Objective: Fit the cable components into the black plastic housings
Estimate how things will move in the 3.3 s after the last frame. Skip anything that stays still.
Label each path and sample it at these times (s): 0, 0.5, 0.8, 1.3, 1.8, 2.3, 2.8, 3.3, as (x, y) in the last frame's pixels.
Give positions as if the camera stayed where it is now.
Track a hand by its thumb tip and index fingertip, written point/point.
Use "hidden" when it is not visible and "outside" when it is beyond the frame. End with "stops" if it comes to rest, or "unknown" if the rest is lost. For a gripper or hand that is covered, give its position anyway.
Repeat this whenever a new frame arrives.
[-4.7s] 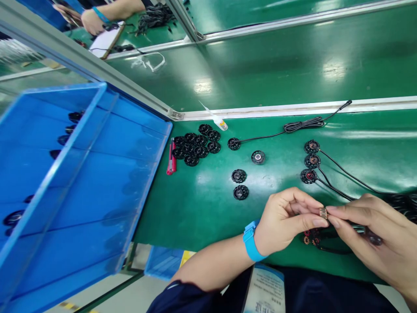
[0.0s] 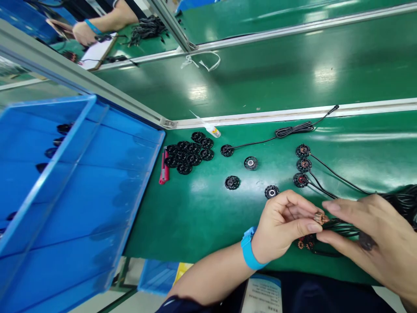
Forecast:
black cable with copper coil: (320, 217) (322, 229) (324, 231) (327, 236) (335, 213) (305, 206) stops
round black plastic housing: (272, 192) (272, 192) (272, 192) (272, 192) (272, 192) (297, 202) (306, 203) (308, 205)
dark-handled screwdriver: (366, 241) (386, 253) (384, 249) (369, 230) (357, 216) (326, 223) (321, 220) (318, 219)
left hand: (326, 234)/(311, 215) (330, 249)/(309, 212) (332, 253)/(313, 211) (337, 264)/(318, 207) (262, 205)/(259, 185) (296, 212)/(300, 197) (307, 213)/(303, 199) (308, 213)/(304, 200)
right hand: (329, 228)/(332, 209) (366, 258)/(332, 240) (363, 258)/(329, 245) unknown

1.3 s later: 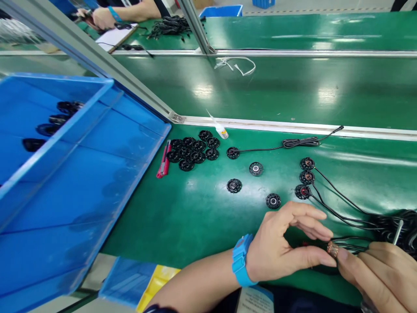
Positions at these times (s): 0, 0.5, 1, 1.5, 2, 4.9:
black cable with copper coil: (333, 250) (337, 228) (306, 218) (310, 217) (308, 218) (300, 207)
round black plastic housing: (273, 201) (273, 201) (297, 214) (305, 216) (307, 218) (298, 207)
dark-handled screwdriver: (370, 248) (358, 233) (326, 238) (322, 235) (319, 233) (329, 225)
left hand: (342, 279)/(326, 220) (264, 213)/(263, 192) (295, 224)/(300, 209) (305, 227)/(303, 211) (307, 226)/(303, 212) (299, 216)/(300, 221)

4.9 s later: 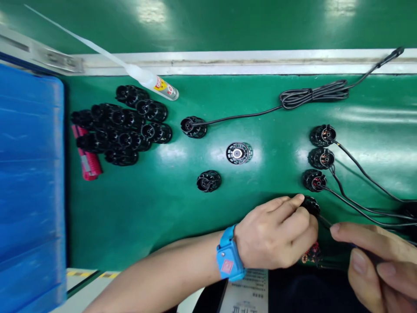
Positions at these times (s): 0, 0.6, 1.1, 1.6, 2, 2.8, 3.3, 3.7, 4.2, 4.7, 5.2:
black cable with copper coil: (313, 207) (316, 210) (317, 192) stops
black cable with copper coil: hidden hidden hidden hidden hidden (327, 260) (342, 263) (353, 282) (354, 281) (368, 286) (357, 284)
round black plastic housing: (310, 207) (315, 210) (315, 191) stops
dark-handled screwdriver: (368, 255) (373, 248) (378, 235) (382, 225) (384, 217) (379, 262) outside outside outside outside outside
left hand: (312, 223)/(312, 224) (320, 225)/(312, 223) (322, 215)/(317, 207) (332, 242)/(325, 235) (340, 251)/(331, 245) (318, 252)/(326, 259) (344, 301)/(355, 259) (362, 310)/(343, 273) (356, 301)/(358, 294) outside/(359, 270) (361, 299)/(341, 257)

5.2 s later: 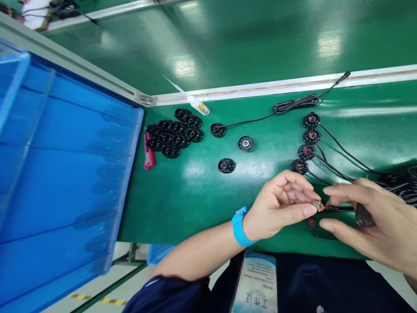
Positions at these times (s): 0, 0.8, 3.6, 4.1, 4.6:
black cable with copper coil: (319, 206) (316, 210) hidden (308, 195) (311, 192)
round black plastic housing: (246, 143) (246, 143) (283, 191) (294, 191) (306, 192)
dark-handled screwdriver: (364, 216) (375, 239) hidden (338, 213) (332, 214)
left hand: (320, 214)/(309, 193) (322, 226)/(302, 192) (283, 202)/(289, 186) (295, 201)/(299, 187) (311, 202)/(307, 188)
right hand: (325, 212)/(325, 199) (329, 213)/(318, 205) unknown

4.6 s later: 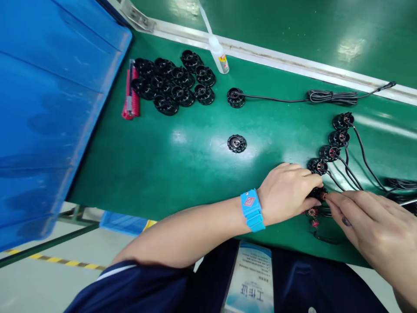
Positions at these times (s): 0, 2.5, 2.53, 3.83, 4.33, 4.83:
black cable with copper coil: (323, 195) (325, 178) (325, 178) (326, 191) (327, 167) (325, 175)
round black plastic housing: (317, 194) (322, 179) (323, 179) (324, 191) (325, 167) (323, 176)
dark-handled screwdriver: (347, 222) (378, 218) (379, 218) (382, 228) (396, 227) (413, 225)
left hand: (318, 205)/(316, 189) (319, 188)/(322, 194) (319, 188)/(323, 193) (326, 197)/(324, 190) (329, 197)/(325, 179) (319, 238)/(306, 227)

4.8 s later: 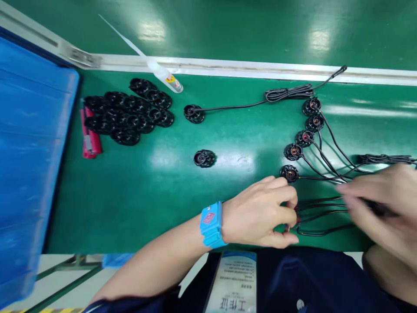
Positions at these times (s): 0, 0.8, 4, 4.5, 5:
black cable with red coil: hidden (300, 199) hidden hidden (311, 198)
round black plastic housing: hidden hidden (215, 154) (215, 154) (238, 163)
round black plastic housing: hidden hidden (184, 152) (189, 151) (254, 187)
round black plastic housing: hidden hidden hidden (159, 139) (238, 183)
dark-handled screwdriver: (377, 207) (345, 206) hidden hidden (344, 205)
left hand: (299, 237)/(287, 228) (296, 214)/(297, 196) (229, 187)/(213, 151) (207, 170)/(184, 136) (272, 227)/(267, 178)
right hand: (337, 202)/(326, 190) (325, 200)/(321, 202) unknown

